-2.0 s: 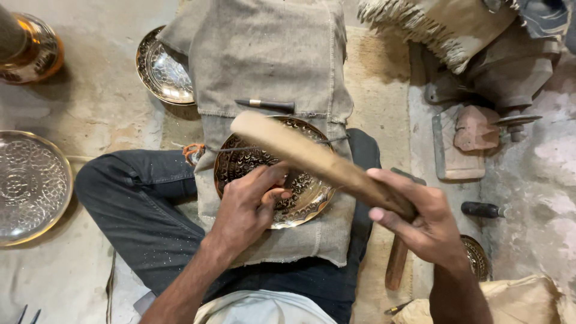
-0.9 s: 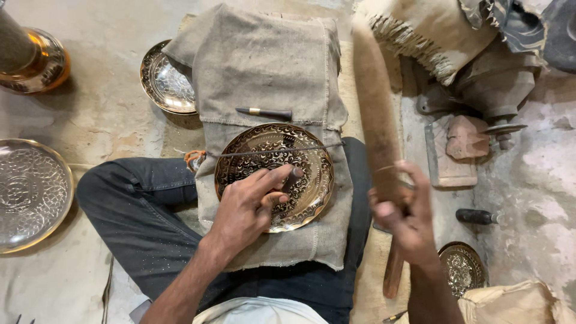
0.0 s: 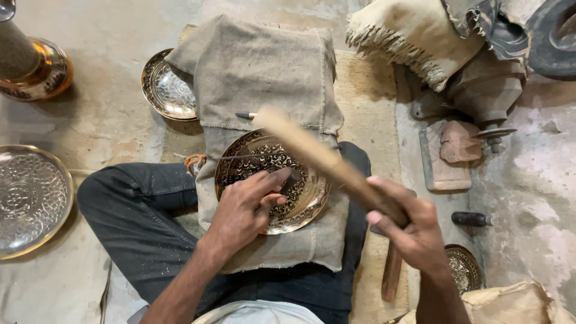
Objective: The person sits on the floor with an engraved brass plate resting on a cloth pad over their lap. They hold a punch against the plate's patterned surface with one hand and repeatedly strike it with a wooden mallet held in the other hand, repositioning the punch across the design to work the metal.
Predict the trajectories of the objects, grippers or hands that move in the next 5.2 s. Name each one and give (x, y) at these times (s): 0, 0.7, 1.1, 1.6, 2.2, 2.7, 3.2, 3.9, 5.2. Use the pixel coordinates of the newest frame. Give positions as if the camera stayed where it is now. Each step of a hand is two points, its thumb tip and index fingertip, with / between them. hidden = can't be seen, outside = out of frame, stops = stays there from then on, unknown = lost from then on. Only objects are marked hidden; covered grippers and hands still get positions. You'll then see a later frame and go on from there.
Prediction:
long wooden mallet stick: (331, 166) (314, 165) (356, 124) (313, 167) (318, 155) (311, 162) (320, 154) (325, 147) (329, 145)
dark metal punch: (290, 181) (282, 179) (290, 176) (281, 179) (279, 177) (272, 175) (281, 175) (285, 173) (284, 180)
left hand: (265, 197)/(290, 171) (271, 191)/(288, 163) (272, 189)/(286, 167) (266, 193)/(289, 161) (269, 190)/(280, 164) (268, 188)/(279, 167) (262, 192)/(280, 162) (262, 192)/(283, 161) (257, 196)/(282, 170)
right hand: (370, 214)/(369, 182) (361, 203)/(369, 166) (376, 202)/(380, 167) (367, 207)/(367, 172) (364, 203)/(380, 163) (360, 198)/(362, 160) (365, 205)/(371, 166) (367, 204)/(374, 164) (362, 212)/(370, 174)

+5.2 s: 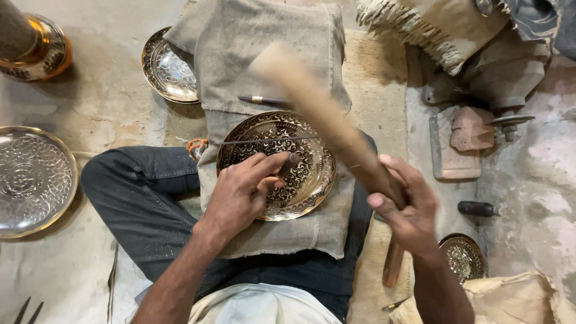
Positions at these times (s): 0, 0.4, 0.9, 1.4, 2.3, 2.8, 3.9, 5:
long wooden mallet stick: (335, 131) (342, 133) (298, 127) (303, 119) (299, 118) (303, 125) (303, 98) (332, 86)
dark metal punch: (288, 166) (274, 160) (264, 159) (265, 154) (269, 152) (271, 151) (275, 151) (280, 153)
left hand: (260, 182)/(286, 155) (267, 174)/(274, 148) (266, 172)/(266, 146) (267, 168)/(266, 141) (264, 168)/(268, 137) (265, 166)/(272, 139) (266, 169)/(276, 138) (261, 171)/(278, 144)
right hand: (367, 200)/(377, 161) (370, 200)/(394, 161) (357, 185)/(371, 141) (360, 173)/(363, 125) (355, 170)/(355, 127) (353, 170)/(353, 129) (358, 169)/(365, 126) (367, 175)/(373, 136)

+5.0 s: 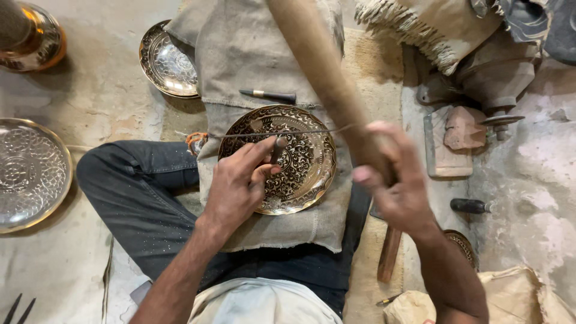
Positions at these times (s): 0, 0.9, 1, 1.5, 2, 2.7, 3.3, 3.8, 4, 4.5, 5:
long wooden mallet stick: (331, 83) (311, 128) (365, 96) (346, 102) (307, 155) (332, 131) (335, 94) (334, 101) (337, 99) (338, 104) (305, 147)
dark metal punch: (278, 149) (279, 152) (279, 151) (279, 151) (270, 161) (281, 157) (280, 155) (280, 156) (281, 155) (281, 156) (274, 161)
left hand: (259, 167)/(277, 140) (258, 168)/(280, 137) (257, 168)/(279, 137) (258, 169)/(278, 137) (261, 167)/(274, 152) (274, 177)/(286, 144) (268, 172)/(272, 150) (268, 172)/(277, 148) (268, 173)/(277, 144) (267, 172)/(276, 149) (270, 173)/(279, 149)
right hand: (365, 172)/(370, 133) (352, 185)/(361, 146) (364, 179)/(386, 136) (361, 185)/(378, 143) (359, 205)/(361, 165) (360, 195)/(382, 155) (357, 176)/(365, 138) (357, 185)/(361, 150) (361, 182)/(372, 141) (357, 189)/(361, 155) (355, 191)/(360, 153)

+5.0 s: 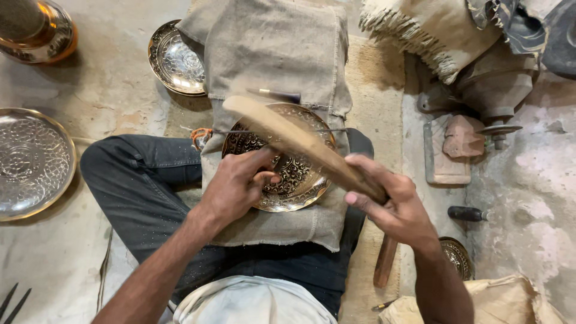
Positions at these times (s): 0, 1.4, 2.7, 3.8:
long wooden mallet stick: (306, 148) (305, 143) (316, 90) (327, 93)
right hand: (354, 194)/(360, 156) (356, 189)/(360, 153) (361, 157)/(371, 117) (359, 174)/(365, 135)

